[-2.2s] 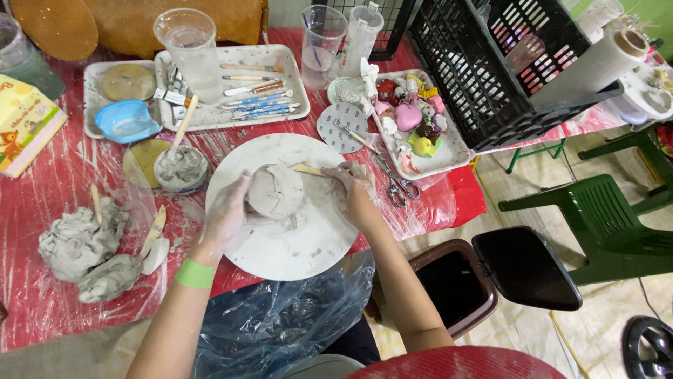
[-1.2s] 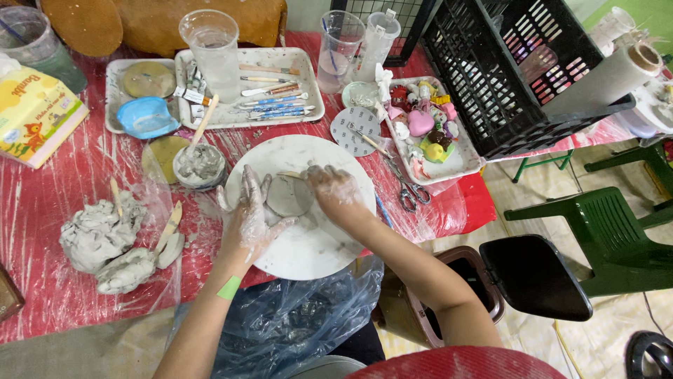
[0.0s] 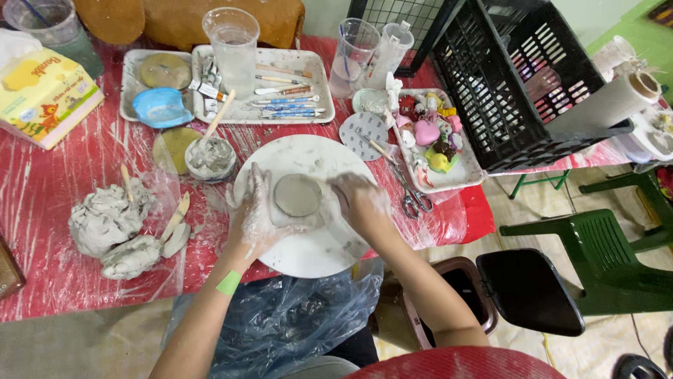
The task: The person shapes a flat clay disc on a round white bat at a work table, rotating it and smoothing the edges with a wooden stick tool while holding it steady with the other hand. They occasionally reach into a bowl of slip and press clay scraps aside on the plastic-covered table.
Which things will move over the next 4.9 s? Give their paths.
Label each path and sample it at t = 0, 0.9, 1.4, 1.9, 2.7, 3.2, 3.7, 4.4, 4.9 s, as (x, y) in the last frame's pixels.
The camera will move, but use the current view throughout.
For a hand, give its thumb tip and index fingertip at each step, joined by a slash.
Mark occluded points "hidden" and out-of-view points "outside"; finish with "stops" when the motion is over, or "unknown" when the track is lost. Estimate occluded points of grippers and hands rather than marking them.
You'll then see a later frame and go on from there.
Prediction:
flat gray clay disc: (298, 196) (296, 196) (295, 199) (306, 212) (311, 212) (314, 218) stops
wooden stick tool: (327, 181) (321, 170) (318, 223) (335, 188) (333, 189) (321, 205) (336, 200) (341, 193) (313, 198)
left hand: (305, 228)/(258, 166) (297, 229)/(265, 175) (287, 223)/(273, 162) (304, 248)/(282, 181) (313, 248)/(282, 185) (316, 245)/(283, 184) (314, 245)/(291, 181) (317, 252)/(291, 181) (319, 251)/(287, 179)
right hand: (336, 195)/(328, 188) (332, 179)/(330, 173) (340, 224)/(337, 213) (346, 199)/(342, 190) (346, 196)/(343, 192) (346, 232)/(330, 208) (348, 209)/(341, 200) (353, 200)/(350, 196) (339, 215)/(324, 202)

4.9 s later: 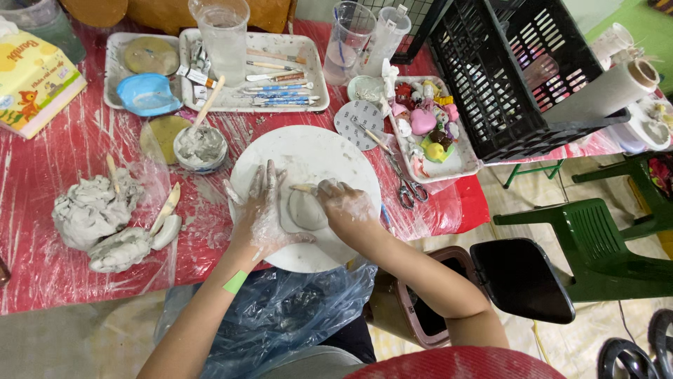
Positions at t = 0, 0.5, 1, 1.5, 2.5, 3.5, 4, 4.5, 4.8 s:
flat gray clay disc: (309, 208) (308, 206) (312, 206) (311, 208) (314, 207) (321, 181) stops
wooden stick tool: (307, 188) (331, 226) (302, 213) (298, 198) (332, 220) (357, 218) (332, 186) (331, 164) (329, 194)
left hand: (314, 242)/(281, 169) (311, 244)/(288, 171) (303, 245)/(251, 171) (301, 245)/(253, 163) (305, 241)/(293, 167) (335, 242)/(291, 170) (333, 240)/(286, 185) (261, 189)/(248, 150) (271, 212)/(249, 179)
right hand: (334, 205)/(319, 193) (356, 228)/(337, 220) (333, 227)/(312, 212) (326, 212)/(310, 199) (350, 242)/(342, 226) (370, 238)/(365, 222) (347, 210)/(347, 196) (345, 177)/(343, 170) (342, 221)/(339, 209)

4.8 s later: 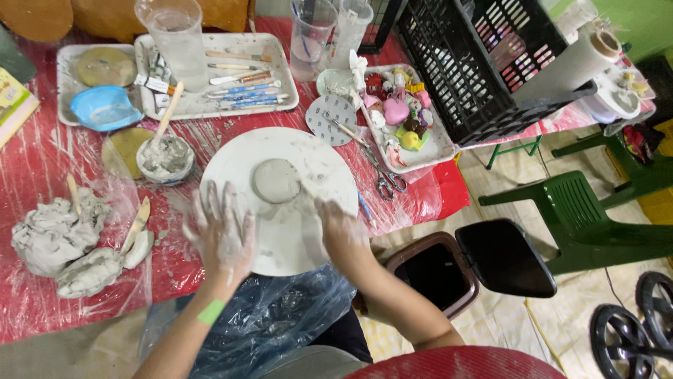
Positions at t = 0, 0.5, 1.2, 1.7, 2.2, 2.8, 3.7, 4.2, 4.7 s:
flat gray clay disc: (277, 181) (269, 193) (273, 202) stops
wooden stick tool: (310, 193) (300, 177) (311, 180) (273, 194) (276, 216) (283, 175) (292, 171) (307, 203) (305, 218)
left hand: (252, 217)/(226, 185) (279, 226)/(230, 168) (286, 236)/(244, 170) (267, 230)/(234, 182) (140, 235)/(146, 222) (49, 237)/(34, 221) (232, 203)/(216, 174) (228, 199)/(212, 170) (227, 198)/(211, 169)
right hand: (326, 218)/(321, 207) (315, 189)/(313, 184) (329, 192)/(323, 181) (288, 199)/(279, 190) (293, 219)/(286, 210) (308, 184)/(298, 175) (313, 177)/(302, 170) (328, 205)/(321, 197) (324, 220)/(306, 212)

